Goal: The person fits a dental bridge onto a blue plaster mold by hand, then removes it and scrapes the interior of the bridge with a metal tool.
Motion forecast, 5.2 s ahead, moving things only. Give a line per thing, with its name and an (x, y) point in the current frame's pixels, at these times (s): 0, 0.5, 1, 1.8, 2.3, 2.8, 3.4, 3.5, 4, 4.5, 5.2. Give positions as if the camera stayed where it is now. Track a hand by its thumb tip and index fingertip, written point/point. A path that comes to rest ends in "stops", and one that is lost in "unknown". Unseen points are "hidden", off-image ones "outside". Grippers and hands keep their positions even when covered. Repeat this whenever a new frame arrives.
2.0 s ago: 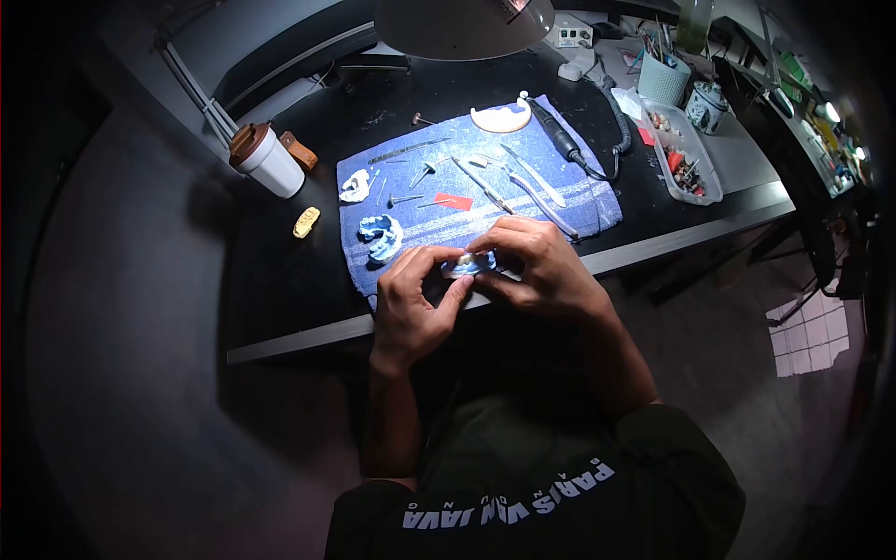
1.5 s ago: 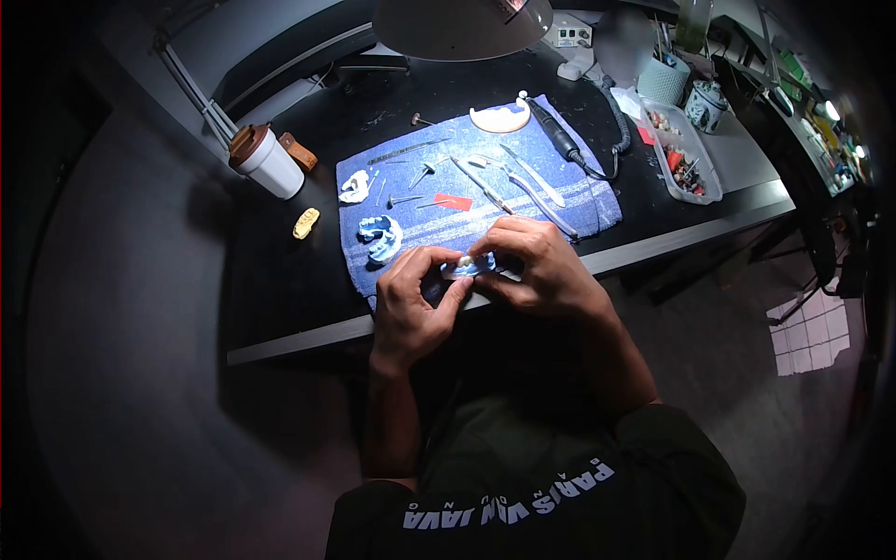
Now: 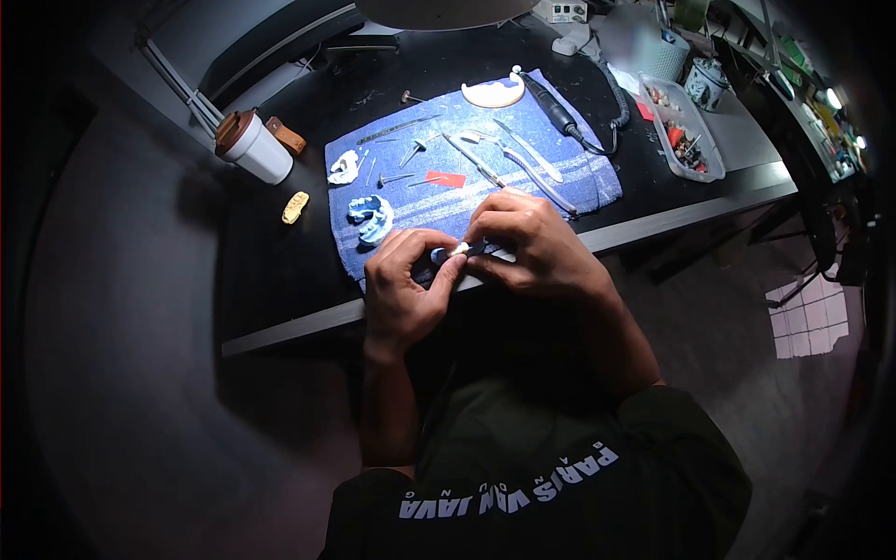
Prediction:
small blue plaster dental mold: (463, 253) (464, 249) (465, 225) (464, 226) (446, 199) (440, 194) (445, 207) (445, 208) (446, 211) stops
ivory dental bridge: (461, 248) (459, 245) (458, 220) (461, 218) (450, 191) (438, 186) (440, 201) stops
left hand: (455, 259)/(449, 246) (455, 254)/(450, 242) (457, 227)/(450, 218) (457, 241)/(455, 214) (440, 221)/(439, 192) (424, 209)/(424, 186) (437, 230)/(425, 203) (438, 230)/(427, 204) (435, 209)/(428, 202) (433, 213)/(427, 206) (433, 216)/(429, 206)
right hand: (472, 267)/(477, 243) (471, 267)/(473, 240) (475, 236)/(471, 213) (478, 237)/(474, 212) (479, 210)/(468, 190) (466, 206)/(451, 186) (472, 212)/(454, 195) (473, 219)/(453, 198) (472, 217)/(450, 198) (469, 217)/(454, 200) (470, 218)/(456, 203)

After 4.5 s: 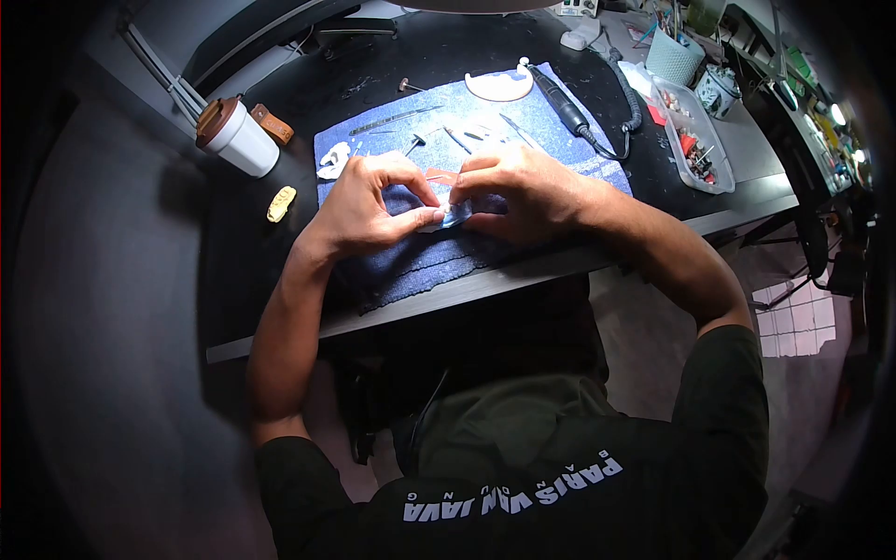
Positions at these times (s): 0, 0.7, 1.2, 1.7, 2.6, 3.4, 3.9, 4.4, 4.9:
horseshoe-shaped blue and white plaster mold: (364, 219) (364, 219) (364, 219) (367, 225) (365, 221) (365, 220) (364, 222) (384, 158) (419, 191)
ivory dental bridge: (445, 207) (444, 211) (437, 222) (438, 220) (436, 223) (437, 216) (450, 225) (443, 216) (436, 229)
left hand: (435, 218)/(428, 209) (434, 221)/(431, 209) (338, 219)/(372, 192) (353, 219)/(380, 208) (334, 213)/(364, 192) (345, 224)/(366, 192) (355, 223)/(366, 198) (376, 162)/(371, 137) (428, 204)/(430, 178)

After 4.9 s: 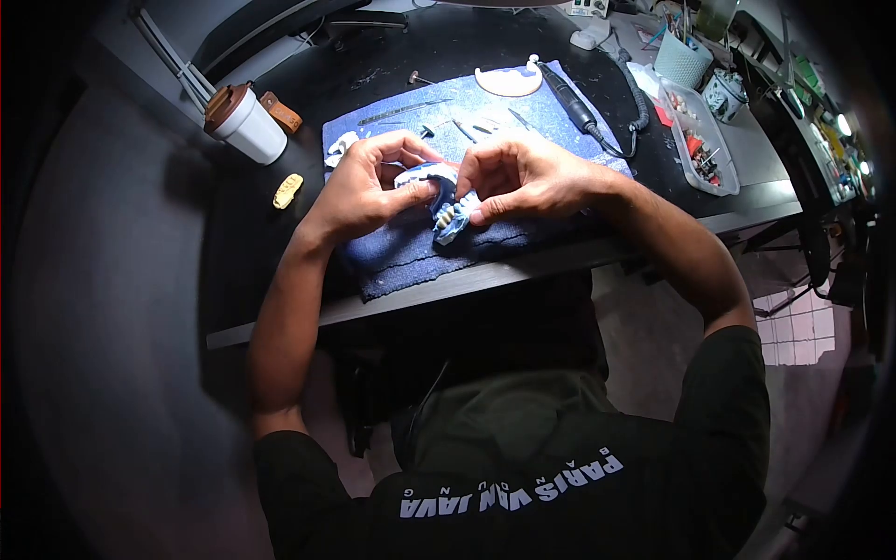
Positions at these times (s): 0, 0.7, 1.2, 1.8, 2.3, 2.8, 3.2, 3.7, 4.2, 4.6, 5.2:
small blue plaster dental mold: (455, 220) (455, 220) (437, 204) stops
horseshoe-shaped blue and white plaster mold: (427, 181) (425, 167) (413, 146) (419, 157) (420, 173) (422, 180) stops
ivory dental bridge: (444, 218) (447, 220) (429, 203) stops
left hand: (436, 194)/(439, 168) (418, 191)/(421, 142) (416, 179)/(418, 125) (420, 197)/(420, 140) (418, 206)/(419, 152) (417, 207)/(420, 157) stops
right hand: (472, 223)/(462, 207) (471, 219)/(460, 201) (453, 198)/(438, 184) (446, 197)/(449, 166) (453, 191)/(455, 169) stops

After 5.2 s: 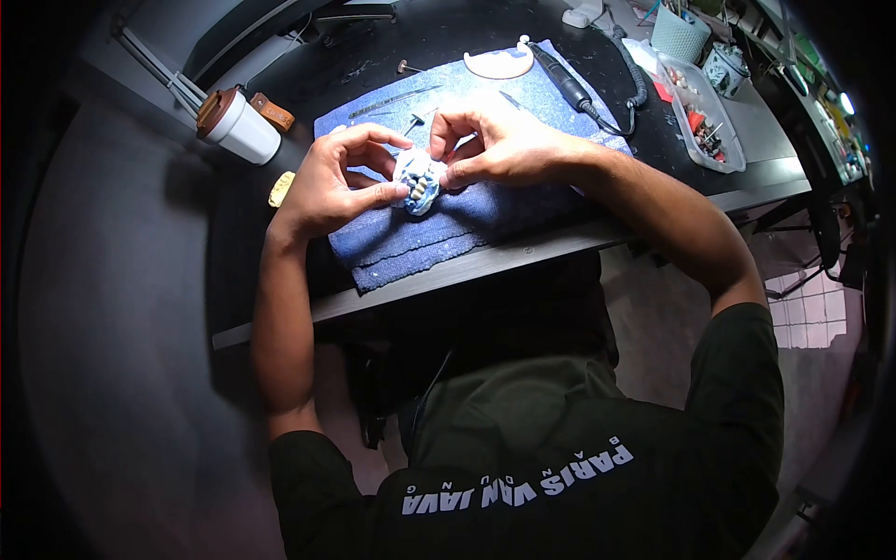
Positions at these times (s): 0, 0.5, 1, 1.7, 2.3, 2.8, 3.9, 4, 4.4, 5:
small blue plaster dental mold: (424, 190) (425, 191) (423, 156) (441, 139) (444, 146) (438, 164) (423, 156) (423, 155) (427, 157) (430, 169)
horseshoe-shaped blue and white plaster mold: (410, 169) (411, 170) (402, 143) (417, 146) (434, 163) (434, 185) (404, 156) (404, 155) (406, 155) (408, 167)
ivory dental bridge: (419, 189) (419, 191) (417, 157) (431, 155) (443, 154) (444, 172) hidden hidden hidden (419, 168)
left hand: (405, 195)/(409, 149) (404, 199)/(408, 150) (401, 159)/(394, 121) (414, 149)/(392, 139) (430, 178)/(402, 160) (429, 187)/(413, 164) (410, 171)/(390, 148) (410, 170)/(389, 147) (415, 174)/(393, 152) (420, 187)/(404, 164)
right hand: (443, 179)/(438, 157) (444, 181)/(437, 157) (438, 133)/(443, 129) (423, 177)/(436, 111) (450, 185)/(434, 132) (462, 200)/(429, 155) (436, 163)/(444, 145) (432, 165)/(446, 146) (435, 183)/(450, 146) (436, 186)/(453, 155)

